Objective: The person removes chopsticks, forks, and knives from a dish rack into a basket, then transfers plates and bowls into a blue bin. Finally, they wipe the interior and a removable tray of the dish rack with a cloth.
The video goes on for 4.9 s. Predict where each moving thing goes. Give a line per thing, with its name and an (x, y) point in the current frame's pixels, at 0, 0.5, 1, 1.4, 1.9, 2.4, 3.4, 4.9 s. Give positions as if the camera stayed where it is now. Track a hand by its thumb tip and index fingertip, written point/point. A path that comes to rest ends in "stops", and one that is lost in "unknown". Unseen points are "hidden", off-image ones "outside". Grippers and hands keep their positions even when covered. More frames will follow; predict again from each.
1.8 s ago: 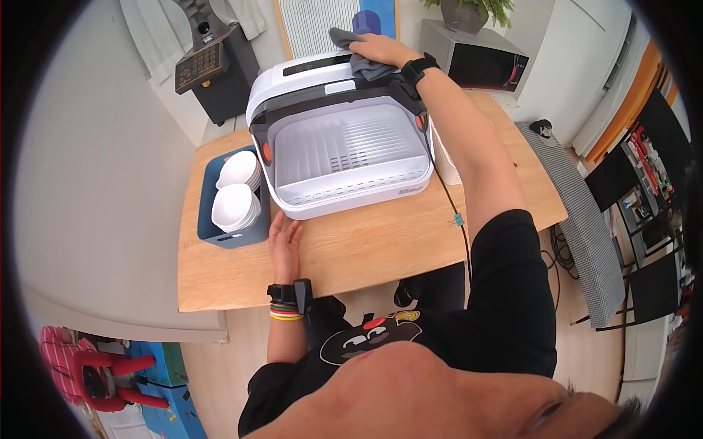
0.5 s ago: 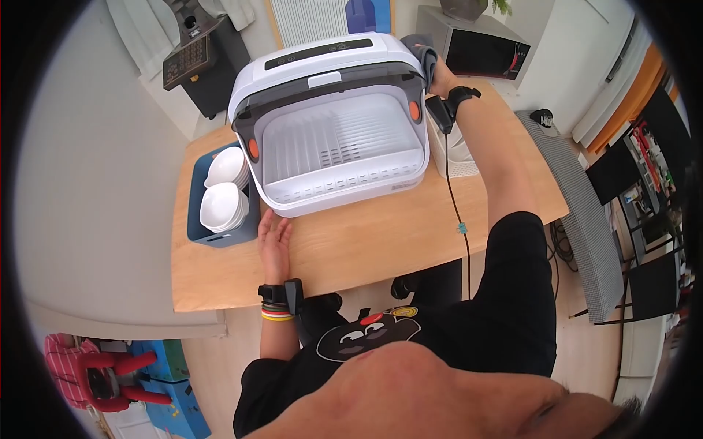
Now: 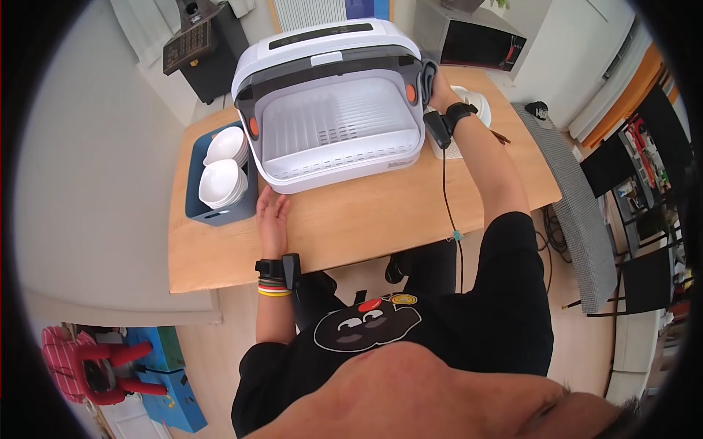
gray cleaning cloth: (428, 81) (417, 103) (410, 133) (388, 148) (355, 160) (334, 170) (327, 160) (376, 196)
long white slotted tray: (343, 158) (343, 158) (343, 158) (343, 158) (343, 158) (340, 155) (335, 142) (355, 191)
left hand: (275, 204)/(271, 186) (273, 202)/(270, 188) (273, 203)/(269, 188) (273, 204)/(269, 188) (273, 204)/(269, 188) (273, 204)/(269, 188) (284, 205)/(267, 185) (307, 230)/(291, 206)
right hand: (425, 58)/(407, 62) (422, 90)/(410, 95) (409, 136)/(409, 111) (384, 171)/(382, 146) (333, 184)/(332, 163) (306, 183)/(306, 171) (315, 164)/(301, 156) (371, 207)/(371, 186)

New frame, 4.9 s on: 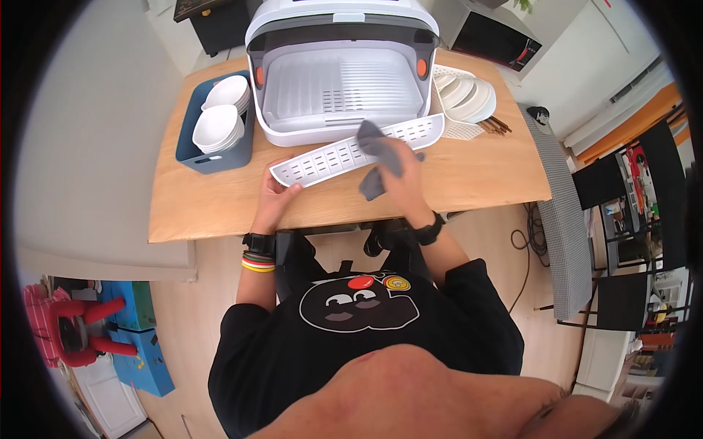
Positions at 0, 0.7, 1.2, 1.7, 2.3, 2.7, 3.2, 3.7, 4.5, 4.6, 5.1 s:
gray cleaning cloth: (380, 156) (434, 121) (418, 115) (419, 123) (408, 117) (402, 120) (459, 132) (403, 113) (317, 142) (308, 148) (290, 160)
long white slotted tray: (355, 153) (355, 147) (349, 147) (348, 146) (347, 145) (343, 145) (346, 143) (342, 140) (342, 136) stops
left hand: (301, 184)/(288, 158) (294, 183)/(280, 160) (293, 181)/(280, 159) (288, 179)/(278, 158) (288, 178)/(277, 158) (286, 177)/(276, 157) (286, 177)/(275, 157) (287, 177)/(275, 158) (292, 179)/(275, 154) (291, 180)/(274, 155) (285, 181)/(272, 160)
right hand: (373, 167)/(377, 146) (436, 117)/(449, 103) (399, 131)/(405, 102) (413, 138)/(406, 110) (386, 142)/(387, 108) (377, 139)/(383, 106) (460, 131)/(475, 113) (376, 128)/(386, 99) (293, 180)/(284, 146) (286, 186)/(275, 153) (274, 200)/(257, 167)

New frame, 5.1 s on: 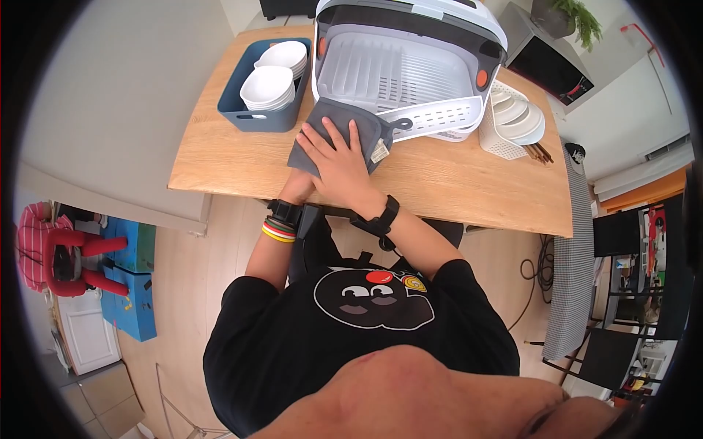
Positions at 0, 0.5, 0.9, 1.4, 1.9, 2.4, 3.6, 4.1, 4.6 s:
gray cleaning cloth: (341, 137) (350, 154) (373, 152) (416, 146) (453, 137) (479, 131) (410, 138) (360, 149) (345, 165)
long white slotted tray: (398, 124) (398, 125) (402, 127) (399, 134) (399, 134) (399, 134) (397, 132) (397, 130) (392, 150)
right hand: (314, 173)/(305, 136) (328, 195)/(312, 159) (364, 179)/(341, 155) (402, 171)/(385, 142) (432, 154)/(440, 129) (453, 137)/(469, 128) (383, 140)/(391, 134) (332, 155)/(338, 148) (322, 154)/(324, 144)

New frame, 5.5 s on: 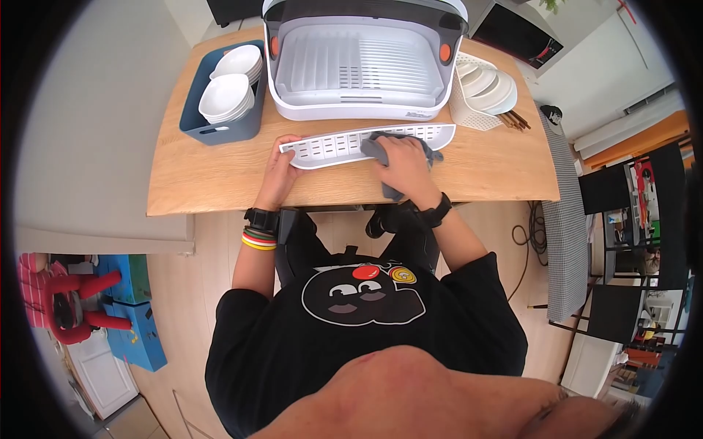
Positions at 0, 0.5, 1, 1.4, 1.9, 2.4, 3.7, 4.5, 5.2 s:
gray cleaning cloth: (400, 155) (432, 140) (437, 137) (415, 141) (362, 153) (318, 158) (407, 161) (449, 164) (432, 137)
long white slotted tray: (366, 145) (369, 142) (368, 141) (367, 141) (367, 140) (368, 139) (374, 153) (380, 155) (358, 157)
left hand: (293, 152)/(300, 139) (293, 151)/(299, 138) (293, 148)/(301, 138) (293, 147)/(301, 137) (289, 142)/(301, 138) (274, 139)/(298, 135) (281, 139)/(305, 140) (283, 139)/(306, 141) (261, 148)/(281, 150)
right hand: (377, 162)/(378, 147) (420, 148)/(423, 139) (426, 140)/(432, 134) (409, 131)/(415, 125) (349, 149)/(353, 136) (303, 168)/(304, 149) (405, 177)/(397, 157) (450, 169)/(447, 158) (429, 134)/(427, 125)

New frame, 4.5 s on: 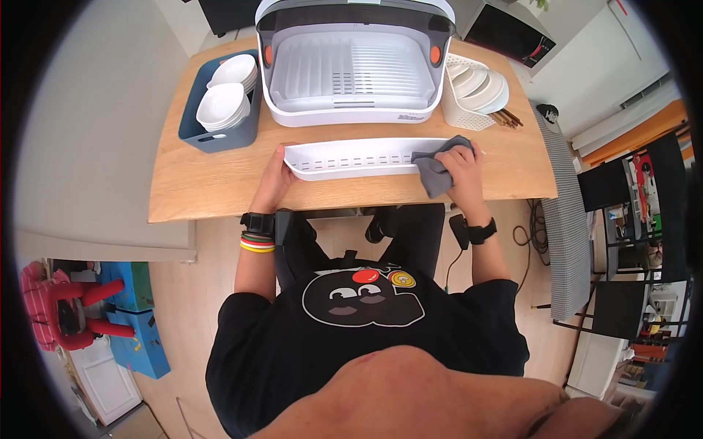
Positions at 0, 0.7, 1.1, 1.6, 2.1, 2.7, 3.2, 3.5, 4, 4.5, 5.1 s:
gray cleaning cloth: (442, 165) (424, 138) (369, 121) (267, 181) (280, 173) (344, 145) (396, 130) (406, 125) (433, 126) (420, 134) (327, 149)
long white slotted tray: (373, 158) (352, 161) (351, 160) (348, 156) (348, 146) (353, 149) (353, 149) (353, 149) (358, 154) (352, 148) (350, 147)
left hand: (279, 146)/(301, 147) (257, 155)/(277, 156) (259, 151)/(275, 150) (254, 182)/(257, 166) (243, 153)/(279, 143) (267, 152)/(280, 151) (269, 152)/(278, 153) (269, 151)/(280, 152) (277, 155)/(289, 159) (269, 157)/(279, 151) (272, 156)/(289, 148)
right hand: (443, 170)/(439, 159) (421, 135)/(419, 127) (363, 135)/(366, 101) (268, 192)/(253, 188) (285, 185)/(275, 180) (346, 165)/(337, 139) (396, 150)/(395, 129) (411, 141)/(409, 125) (434, 130)/(438, 121) (412, 167)/(420, 131) (337, 180)/(318, 141)

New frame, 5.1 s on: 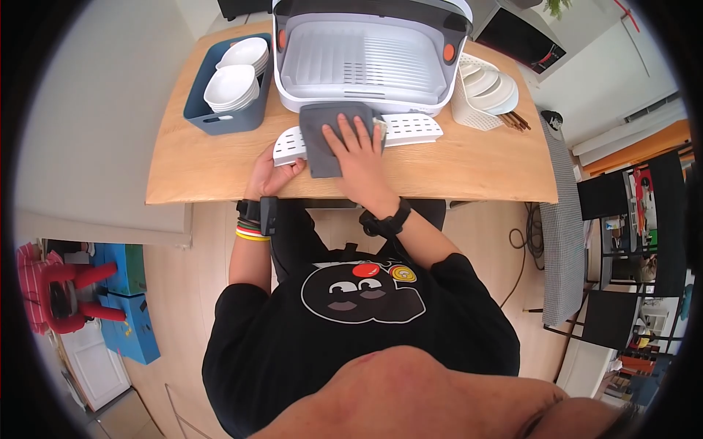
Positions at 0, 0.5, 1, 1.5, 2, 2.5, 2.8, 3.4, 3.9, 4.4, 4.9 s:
gray cleaning cloth: (336, 136) (290, 146) (290, 152) (311, 158) (364, 156) (418, 157) (452, 147) (429, 135) (367, 143) (334, 170) (365, 182)
long white slotted tray: (358, 136) (357, 134) (360, 134) (365, 134) (356, 139) (361, 135) (362, 140) (362, 163) (365, 163) (371, 169) (381, 174)
left hand: (278, 140)/(297, 133) (261, 143)/(280, 131) (258, 149)/(280, 138) (266, 138)/(292, 135) (275, 144)/(292, 135) (273, 144)/(290, 139) (273, 145)/(291, 141) (275, 148)/(287, 161) (275, 149)/(286, 164) (292, 162)/(289, 177) (316, 191)/(304, 191)
right hand: (344, 168)/(329, 127) (281, 174)/(270, 144) (280, 174)/(273, 162) (324, 180)/(296, 167) (366, 187)/(347, 158) (401, 180)/(406, 149) (427, 164)/(452, 141) (434, 140)/(435, 129) (360, 169)/(355, 138) (323, 187)/(312, 162) (367, 199)/(350, 172)

